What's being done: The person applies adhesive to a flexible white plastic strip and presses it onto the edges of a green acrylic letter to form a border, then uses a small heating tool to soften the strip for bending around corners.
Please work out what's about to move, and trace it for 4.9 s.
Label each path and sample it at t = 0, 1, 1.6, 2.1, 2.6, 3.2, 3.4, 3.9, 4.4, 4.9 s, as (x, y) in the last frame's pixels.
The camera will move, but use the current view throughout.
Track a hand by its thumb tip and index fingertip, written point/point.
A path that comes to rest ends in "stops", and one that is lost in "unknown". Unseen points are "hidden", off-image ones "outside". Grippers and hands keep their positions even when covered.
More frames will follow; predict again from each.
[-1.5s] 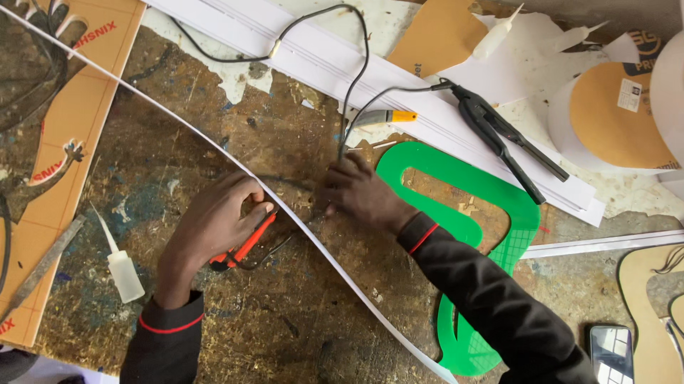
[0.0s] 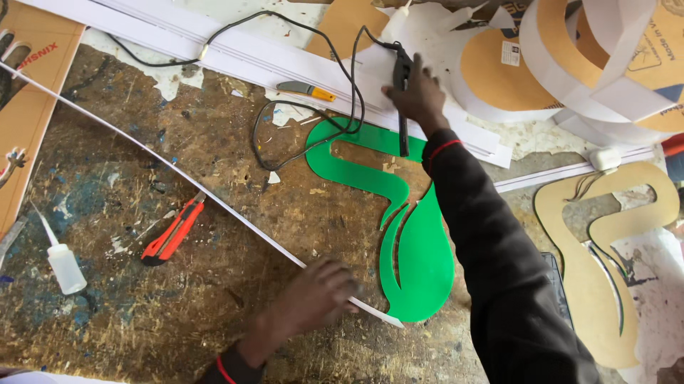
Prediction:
long white plastic strip: (203, 190) (276, 249) (294, 274) (301, 266) (321, 274) (317, 279) (316, 277) (318, 277) (314, 275) (311, 274)
black corded flat iron: (402, 91) (440, 230) (490, 272) (495, 284) (565, 320) (543, 363) (529, 346) (516, 353) (506, 354) (498, 357)
left hand: (357, 311)/(361, 290) (393, 313)/(399, 313) (409, 322)/(412, 331) (414, 316)/(415, 320) (412, 331)/(439, 323) (414, 322)/(434, 316) (413, 323)/(432, 318) (424, 319)/(439, 308) (425, 319)/(437, 312) (425, 315)/(450, 291)
right hand: (383, 88)/(417, 53) (467, 263)/(485, 246) (496, 248)/(519, 246) (503, 258)/(512, 270) (551, 341)/(553, 296) (546, 369)/(555, 353) (530, 348)/(535, 336) (544, 350)/(531, 349) (538, 349)/(525, 346) (525, 352)/(512, 349)

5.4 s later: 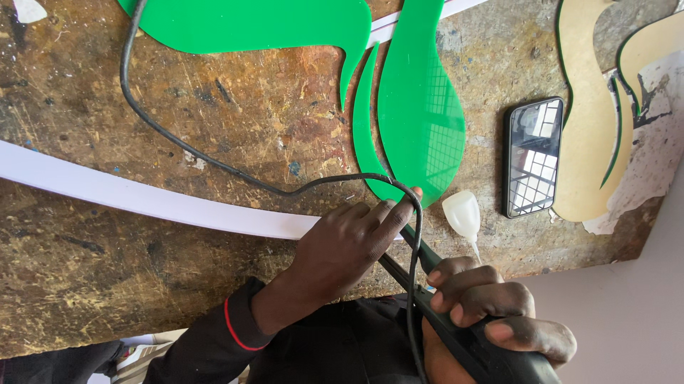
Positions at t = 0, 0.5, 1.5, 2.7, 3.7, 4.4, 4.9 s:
long white plastic strip: (182, 208) (180, 207) (136, 199) (94, 235) (25, 220) (75, 231) (133, 227)
black corded flat iron: (470, 331) (476, 335) outside outside outside outside outside
left hand: (377, 223)/(418, 193) (389, 227)/(411, 204) (368, 229)/(406, 209) (384, 232)/(392, 215) (382, 240)/(386, 224) (378, 233)/(380, 215) (389, 230)/(376, 218)
right hand: (509, 340)/(498, 339) (525, 342)/(505, 330) outside/(495, 349) outside/(454, 349) outside/(478, 368) outside/(469, 365) outside

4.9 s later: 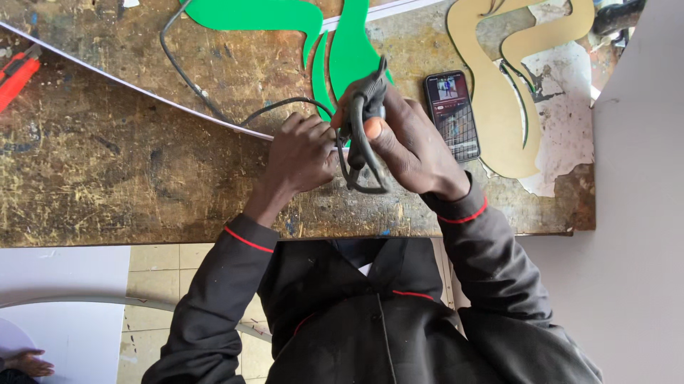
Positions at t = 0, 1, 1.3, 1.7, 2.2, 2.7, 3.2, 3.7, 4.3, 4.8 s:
long white plastic strip: (150, 94) (213, 95) (213, 96) (214, 85) (218, 87) (214, 82) (204, 76) (171, 57) (110, 27) (147, 38)
black corded flat iron: (366, 112) (377, 126) (374, 126) (379, 123) (376, 134) (379, 143) (375, 135) (367, 137) outside outside
left hand: (338, 153)/(328, 144) (325, 138)/(336, 139) (330, 148)/(336, 132) (344, 150)/(334, 139) (338, 151)/(331, 143) (343, 150)/(347, 113) (345, 155)/(348, 118) (344, 148)/(348, 111) (306, 146)/(333, 121) (305, 138)/(334, 127)
right hand: (361, 128)/(338, 112) (341, 146)/(339, 115) (332, 144)/(335, 113) (340, 130)/(341, 106) (340, 134)/(344, 108) (346, 145)/(345, 113) (346, 133)/(346, 105) (352, 132)/(328, 126) outside (388, 135)/(391, 118)

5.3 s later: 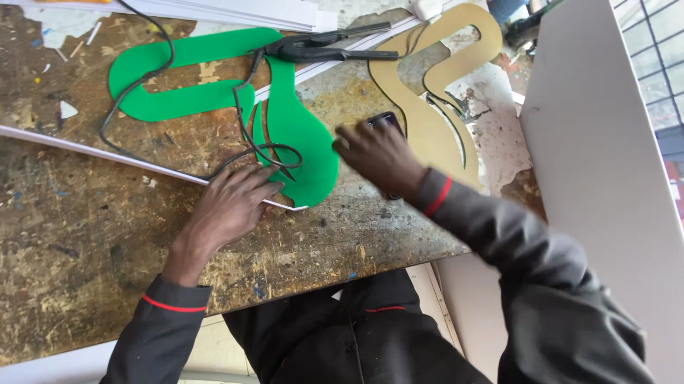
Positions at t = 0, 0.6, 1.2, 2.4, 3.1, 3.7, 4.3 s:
long white plastic strip: (134, 162) (106, 151) (81, 200) (59, 235) (24, 217) (72, 171) (48, 173)
green acrylic letter: (280, 112) (276, 111) (228, 146) (184, 129) (199, 122) (220, 111) (220, 111)
black corded flat iron: (321, 47) (321, 47) (321, 47) (321, 47) (321, 47) (321, 47) (220, 78)
white glue bottle with thin nozzle: (345, 146) (350, 92) stops
left hand: (260, 206)/(280, 191) (254, 206)/(278, 186) (238, 242)/(269, 222) (206, 197)/(227, 176) (214, 207)/(200, 206) (234, 181)/(225, 163) (217, 176)/(203, 162)
right hand: (360, 152)/(341, 147) (323, 197)/(322, 163) (292, 227)/(290, 186) (289, 169)/(262, 131) (291, 194)/(286, 188) (313, 181)/(309, 156) (229, 81)/(223, 71)

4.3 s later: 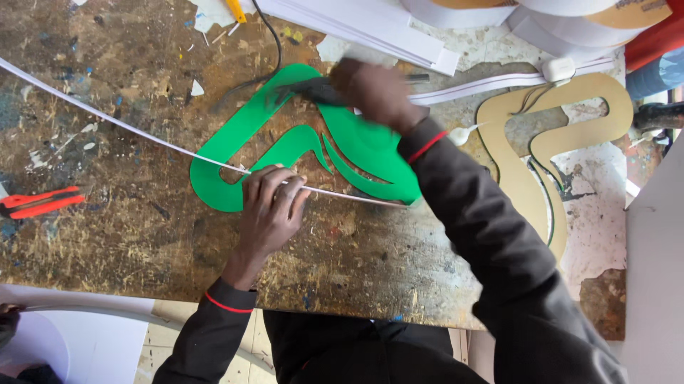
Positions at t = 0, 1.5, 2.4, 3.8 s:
long white plastic strip: (182, 150) (242, 186) (278, 158) (286, 148)
green acrylic letter: (326, 123) (272, 198) (285, 199) (286, 200)
black corded flat iron: (333, 90) (377, 93) stops
left hand: (310, 186)/(304, 173) (338, 204)/(352, 202) (381, 196)/(390, 195) (394, 203)/(390, 200)
right hand: (344, 98)/(343, 88) (407, 212)/(399, 196) (402, 211)/(406, 189) (411, 224)/(411, 195)

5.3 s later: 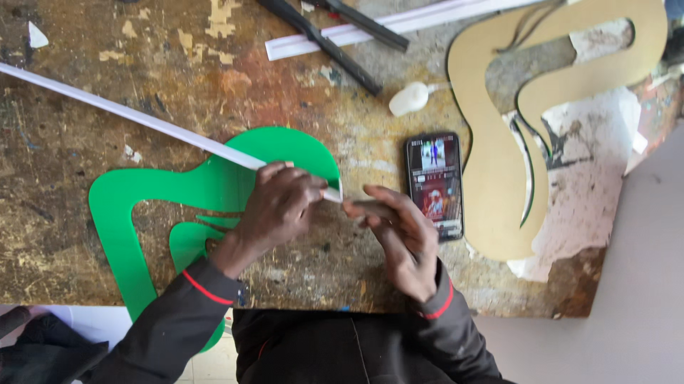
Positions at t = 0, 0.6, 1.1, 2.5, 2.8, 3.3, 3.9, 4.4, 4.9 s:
long white plastic strip: (171, 130) (120, 109) (148, 116) (160, 125) (160, 125) (160, 125) (162, 127) (156, 125) (135, 123)
white glue bottle with thin nozzle: (410, 99) (403, 101) (426, 139) (324, 148) (319, 147) (318, 147) (321, 145) (444, 123) (434, 106)
right hand: (373, 213)/(367, 186) (397, 109)/(406, 75) (404, 153)/(428, 122) (308, 155)/(305, 127) (305, 154)/(304, 131) (304, 155)/(303, 130) (307, 155)/(305, 129) (426, 139)/(460, 111) (426, 116)/(441, 84)

